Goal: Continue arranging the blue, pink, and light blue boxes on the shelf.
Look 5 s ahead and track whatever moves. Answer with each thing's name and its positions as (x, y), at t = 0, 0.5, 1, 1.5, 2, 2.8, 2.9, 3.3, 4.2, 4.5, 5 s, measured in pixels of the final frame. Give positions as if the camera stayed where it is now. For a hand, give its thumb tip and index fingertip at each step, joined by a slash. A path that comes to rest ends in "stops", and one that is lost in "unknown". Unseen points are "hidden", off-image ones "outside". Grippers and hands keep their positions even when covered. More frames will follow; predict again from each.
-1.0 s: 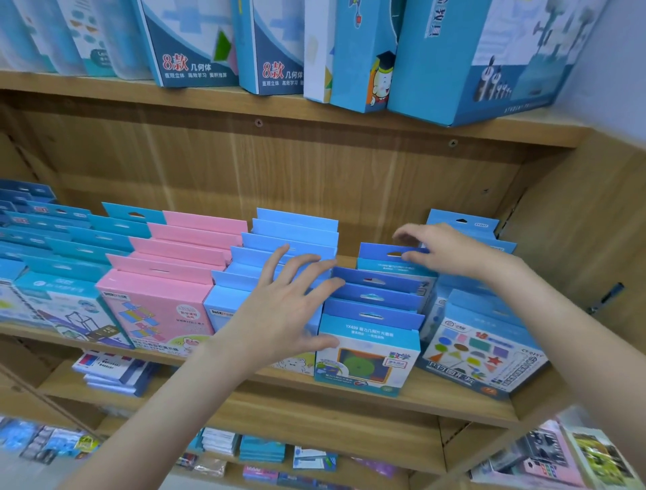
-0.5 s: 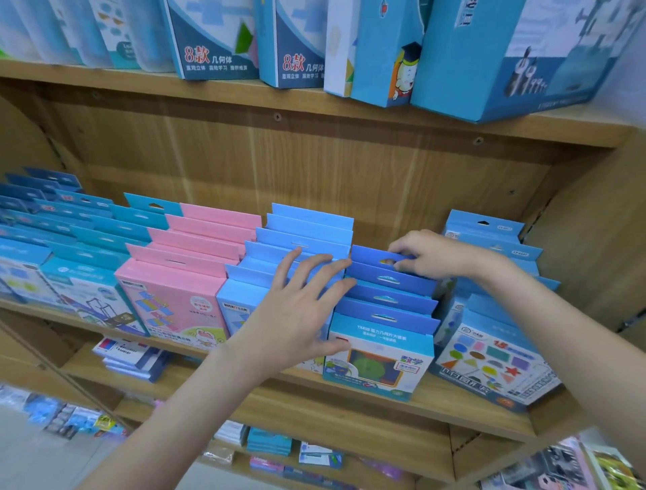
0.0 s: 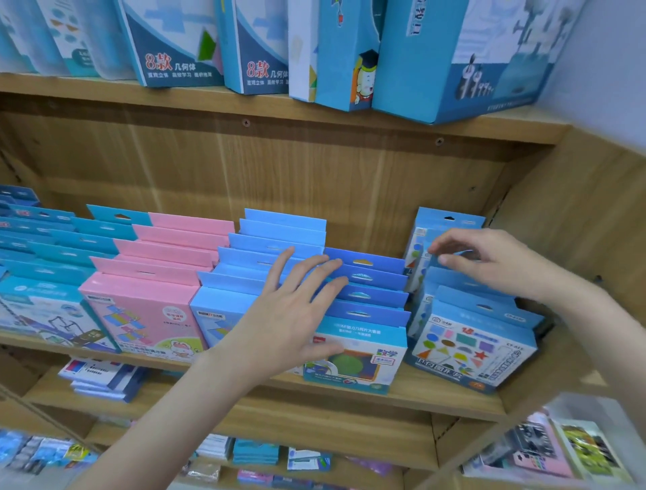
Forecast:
light blue box with colorful shapes: (472, 343) (468, 345) (452, 359) stops
light blue box with colorful shapes: (454, 284) (449, 287) (434, 302) (433, 298) (434, 296) (452, 302) stops
light blue box with colorful shapes: (444, 266) (445, 270) (430, 286) (431, 278) (436, 280) (457, 275) stops
light blue box with colorful shapes: (429, 248) (429, 248) (429, 248) (429, 248) (429, 248) (462, 251) (459, 252) (453, 256) stops
light blue box with colorful shapes: (444, 226) (444, 226) (444, 226) (444, 226) (444, 226) (444, 226) (444, 226) (444, 226) (438, 240) (440, 246) (443, 246)
left hand: (347, 341)/(334, 282) (370, 363)/(374, 288) (370, 357)/(375, 284) (371, 356)/(377, 283) (371, 358)/(376, 284) (425, 287)/(421, 264) (419, 287)/(420, 270) (418, 286)/(411, 287) (416, 278)/(417, 251) stops
right hand: (433, 261)/(426, 255) (458, 350)/(447, 268) (448, 366)/(428, 284) (446, 371)/(434, 271) (450, 370)/(435, 284) (463, 236)/(454, 222) (464, 242)/(448, 243) (434, 259)/(439, 265) (431, 251)/(423, 240) (434, 236)/(422, 240) (441, 236)/(426, 238)

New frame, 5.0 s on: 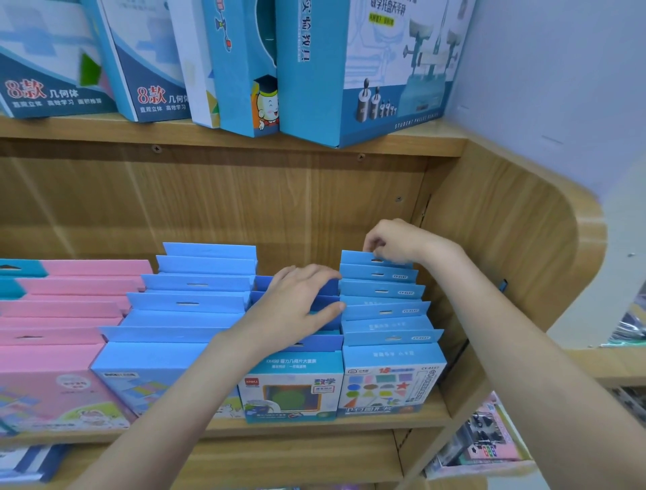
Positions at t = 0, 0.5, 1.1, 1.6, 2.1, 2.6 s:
left hand: (348, 297)/(350, 269) (359, 339)/(356, 330) (360, 335)/(358, 338) (354, 333)/(350, 334) (344, 335)/(343, 333) (331, 333)/(331, 332)
right hand: (373, 250)/(359, 252) (395, 286)/(387, 290) (404, 307)/(404, 312) (404, 307)/(404, 313) (384, 287)/(376, 281) (382, 290)/(376, 289)

